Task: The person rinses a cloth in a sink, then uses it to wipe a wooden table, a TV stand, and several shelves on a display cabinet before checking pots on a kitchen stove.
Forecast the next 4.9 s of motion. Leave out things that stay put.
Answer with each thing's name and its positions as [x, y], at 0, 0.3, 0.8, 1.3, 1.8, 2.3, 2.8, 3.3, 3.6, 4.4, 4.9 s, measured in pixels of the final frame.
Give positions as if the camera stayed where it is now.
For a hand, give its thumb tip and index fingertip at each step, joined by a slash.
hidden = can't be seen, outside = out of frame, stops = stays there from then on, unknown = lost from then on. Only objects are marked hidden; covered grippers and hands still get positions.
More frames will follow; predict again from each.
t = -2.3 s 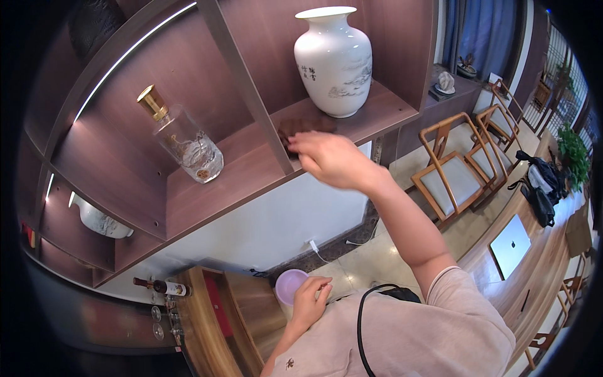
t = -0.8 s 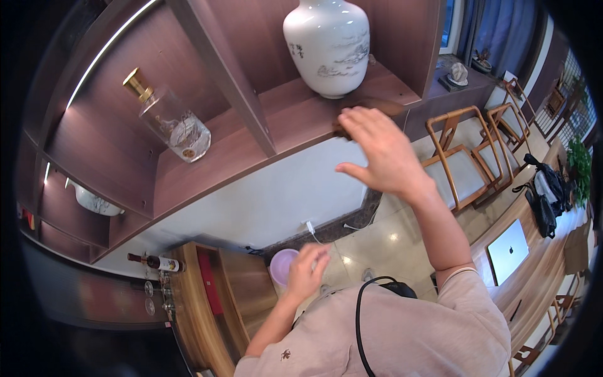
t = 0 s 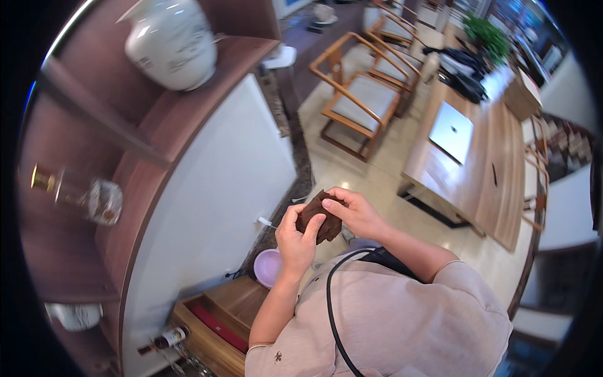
brown cleaning cloth: [320, 215] [374, 220] [432, 215] [452, 195] [443, 205] [461, 184] [456, 189] [476, 205] [475, 220] [497, 238] [498, 189]
left hand: [321, 213]/[311, 208] [368, 222]/[360, 217] [428, 211]/[423, 212] [432, 202]/[431, 191] [440, 225]/[449, 206] [469, 191]/[469, 174] [456, 197]/[454, 181] [473, 224]/[476, 207] [474, 242]/[478, 223] [497, 257]/[498, 242] [497, 200]/[496, 186]
right hand: [326, 201]/[319, 205] [385, 211]/[378, 210] [439, 213]/[436, 204] [461, 206]/[464, 201] [456, 234]/[455, 234] [479, 216]/[478, 216] [488, 202]/[487, 202] [481, 217]/[480, 208] [475, 242]/[478, 227] [496, 256]/[498, 245] [502, 203]/[501, 193]

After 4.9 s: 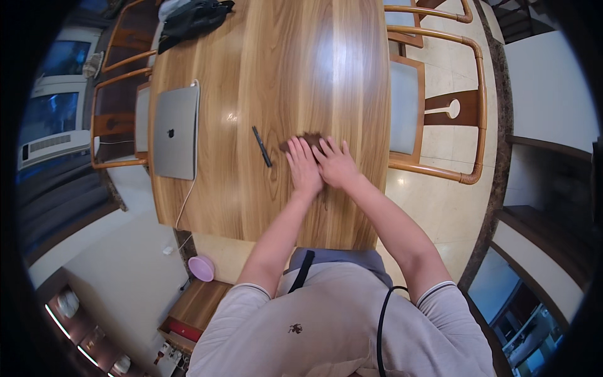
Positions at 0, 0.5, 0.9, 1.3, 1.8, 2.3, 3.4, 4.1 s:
brown cleaning cloth: [305, 142] [342, 149] [374, 155] [342, 235] [333, 153] hidden [360, 239] [429, 329]
left hand: [316, 159]/[300, 139] [350, 61]/[327, 40] [392, 182]/[381, 150] [358, 252]/[341, 233] [356, 166]/[332, 141] [354, 30]/[331, 16] [361, 244]/[362, 233] [429, 330]/[438, 322]
right hand: [319, 167]/[316, 147] [362, 162]/[368, 139] [387, 234]/[392, 217] [397, 262]/[401, 247] [391, 252]/[396, 238] [358, 242]/[363, 227] [389, 284]/[390, 271] [439, 334]/[425, 331]

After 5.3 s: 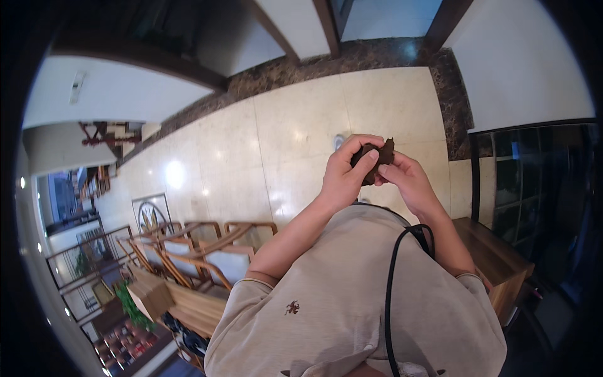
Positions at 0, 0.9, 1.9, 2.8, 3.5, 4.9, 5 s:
left hand: [375, 153]/[381, 145] outside unknown
right hand: [380, 165]/[373, 164] outside unknown

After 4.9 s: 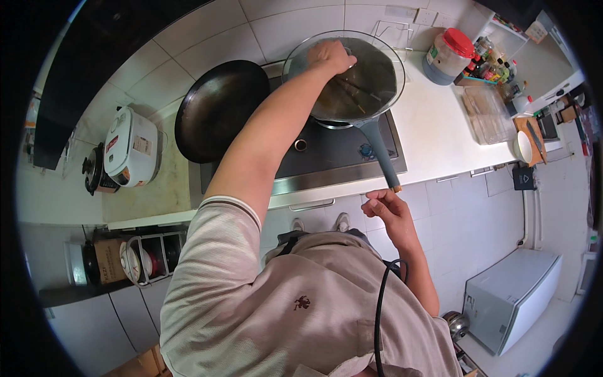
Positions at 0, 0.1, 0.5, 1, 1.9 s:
glass pot lid with metal knob: [344, 77] [346, 79] [346, 80] [347, 78] [332, 79]
left hand: [352, 59]/[336, 54] [356, 63]/[340, 60] [366, 71]/[342, 61] [364, 71]/[342, 58] [184, 185]/[199, 186]
right hand: [370, 200]/[366, 197] [377, 199]/[374, 196] [368, 190]/[363, 186] [341, 194]/[337, 191] [272, 203]/[269, 202]

